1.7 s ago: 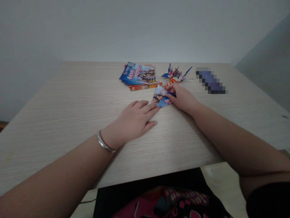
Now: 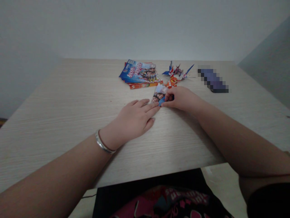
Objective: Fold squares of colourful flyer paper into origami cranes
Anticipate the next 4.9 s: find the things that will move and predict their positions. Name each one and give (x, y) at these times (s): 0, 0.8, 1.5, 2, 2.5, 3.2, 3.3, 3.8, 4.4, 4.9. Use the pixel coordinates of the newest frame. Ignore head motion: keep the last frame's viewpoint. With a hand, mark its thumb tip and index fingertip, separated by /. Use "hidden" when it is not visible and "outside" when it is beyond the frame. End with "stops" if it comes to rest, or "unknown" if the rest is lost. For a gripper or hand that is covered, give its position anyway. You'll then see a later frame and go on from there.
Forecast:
colourful flyer paper square: (161, 97) (165, 97) (161, 97) (162, 98) (161, 98) (161, 99) (161, 99) (161, 99) (158, 98) (156, 106)
left hand: (154, 118)/(160, 107) (154, 119)/(160, 109) (157, 123)/(161, 108) (149, 121)/(152, 114) (151, 121)/(155, 110) (150, 119)/(154, 114) (149, 119)/(152, 115) (151, 114)/(153, 112) (153, 113)/(149, 115) (153, 108)/(149, 110)
right hand: (162, 105)/(167, 103) (179, 100)/(185, 98) (162, 106)/(166, 104) (159, 106)/(167, 103) (157, 108)/(166, 103) (157, 108)/(166, 102) (157, 108)/(166, 102) (157, 108)/(167, 103) (162, 109)/(157, 106) (161, 103)/(159, 103)

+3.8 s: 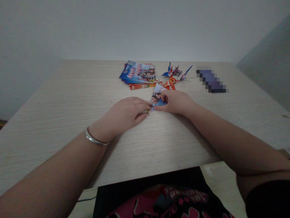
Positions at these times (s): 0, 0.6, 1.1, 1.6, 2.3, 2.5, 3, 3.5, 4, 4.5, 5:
colourful flyer paper square: (158, 99) (155, 98) (153, 106) (152, 104) (155, 97) (154, 97) (155, 103) (155, 106) (161, 105) (164, 104) (166, 103)
left hand: (148, 114)/(150, 111) (150, 113)/(146, 114) (149, 107)/(146, 109) (149, 105)/(144, 111) (139, 105)/(137, 109) (137, 103)/(136, 106) (144, 108)/(145, 110) (143, 113)/(142, 115) (143, 116)/(141, 118) (143, 115)/(138, 117) (134, 116)/(134, 118)
right hand: (155, 108)/(164, 103) (159, 109)/(154, 106) (158, 103)/(156, 103) (158, 104)/(156, 105) (175, 96)/(174, 97) (177, 89)/(176, 89) (161, 103)/(157, 104) (158, 104)/(157, 106) (165, 99)/(167, 102) (168, 98)/(172, 101) (170, 95)/(174, 99)

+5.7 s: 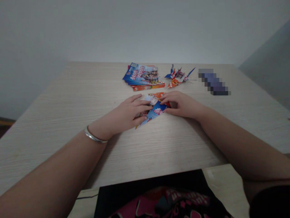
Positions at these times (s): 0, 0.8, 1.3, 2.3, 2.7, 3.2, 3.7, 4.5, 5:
colourful flyer paper square: (155, 108) (154, 110) (152, 108) (155, 106) (153, 103) (150, 100) (158, 117) (155, 112) (152, 101)
left hand: (147, 117)/(153, 112) (151, 119)/(150, 103) (146, 116)/(152, 104) (142, 117)/(143, 119) (140, 114)/(145, 110) (144, 114)/(146, 114) (144, 116)/(149, 110) (147, 125)/(149, 110) (140, 103)/(136, 108)
right hand: (164, 111)/(160, 107) (162, 114)/(162, 108) (166, 112)/(162, 112) (166, 110)/(164, 101) (165, 116)/(157, 99) (167, 106)/(159, 109) (172, 104)/(162, 105) (165, 115)/(160, 108) (169, 108)/(172, 111)

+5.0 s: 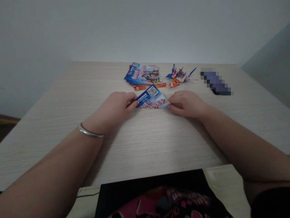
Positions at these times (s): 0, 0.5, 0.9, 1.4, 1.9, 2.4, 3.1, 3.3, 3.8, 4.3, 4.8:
colourful flyer paper square: (152, 100) (150, 101) (149, 101) (150, 98) (150, 106) (148, 105) (148, 103) (148, 101) (147, 100) (146, 98) (147, 96)
left hand: (139, 103)/(135, 107) (138, 106)/(137, 100) (129, 106)/(131, 100) (138, 104)/(142, 101) (146, 124)/(148, 121) (140, 110)/(139, 114) (142, 110)/(144, 106) (140, 114)/(145, 113) (138, 113)/(145, 109) (142, 114)/(144, 109) (147, 117)/(149, 108)
right hand: (168, 107)/(171, 110) (164, 109)/(164, 100) (172, 109)/(171, 102) (166, 107)/(163, 108) (162, 118)/(162, 113) (161, 115)/(162, 114) (159, 113)/(153, 112) (159, 111)/(152, 110) (158, 110)/(155, 110) (159, 99)/(159, 90) (159, 98)/(162, 93)

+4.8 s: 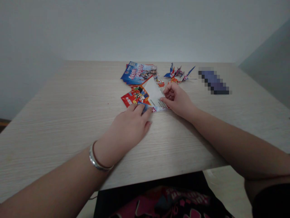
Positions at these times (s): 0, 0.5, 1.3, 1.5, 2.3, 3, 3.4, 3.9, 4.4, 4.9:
colourful flyer paper square: (149, 99) (148, 98) (147, 98) (147, 98) (147, 98) (147, 98) (146, 98) (145, 98) (145, 98) (143, 97)
left hand: (149, 121)/(151, 111) (152, 122)/(152, 109) stops
right hand: (161, 100)/(165, 95) (158, 106)/(156, 106) (159, 109)/(157, 108) (158, 108)/(155, 107) (158, 108)/(154, 107) (157, 107)/(154, 107) (163, 107)/(159, 108) (161, 107)/(157, 109) (164, 107)/(160, 108) (164, 108)/(159, 105)

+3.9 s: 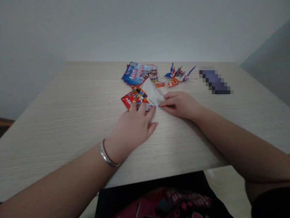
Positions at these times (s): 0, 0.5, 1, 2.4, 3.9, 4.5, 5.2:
right hand: (163, 107)/(159, 108) (166, 107)/(162, 108) (166, 107)/(160, 105) (161, 104)/(160, 104) (160, 106)/(160, 107) (163, 107)/(158, 108) (170, 107)/(166, 110)

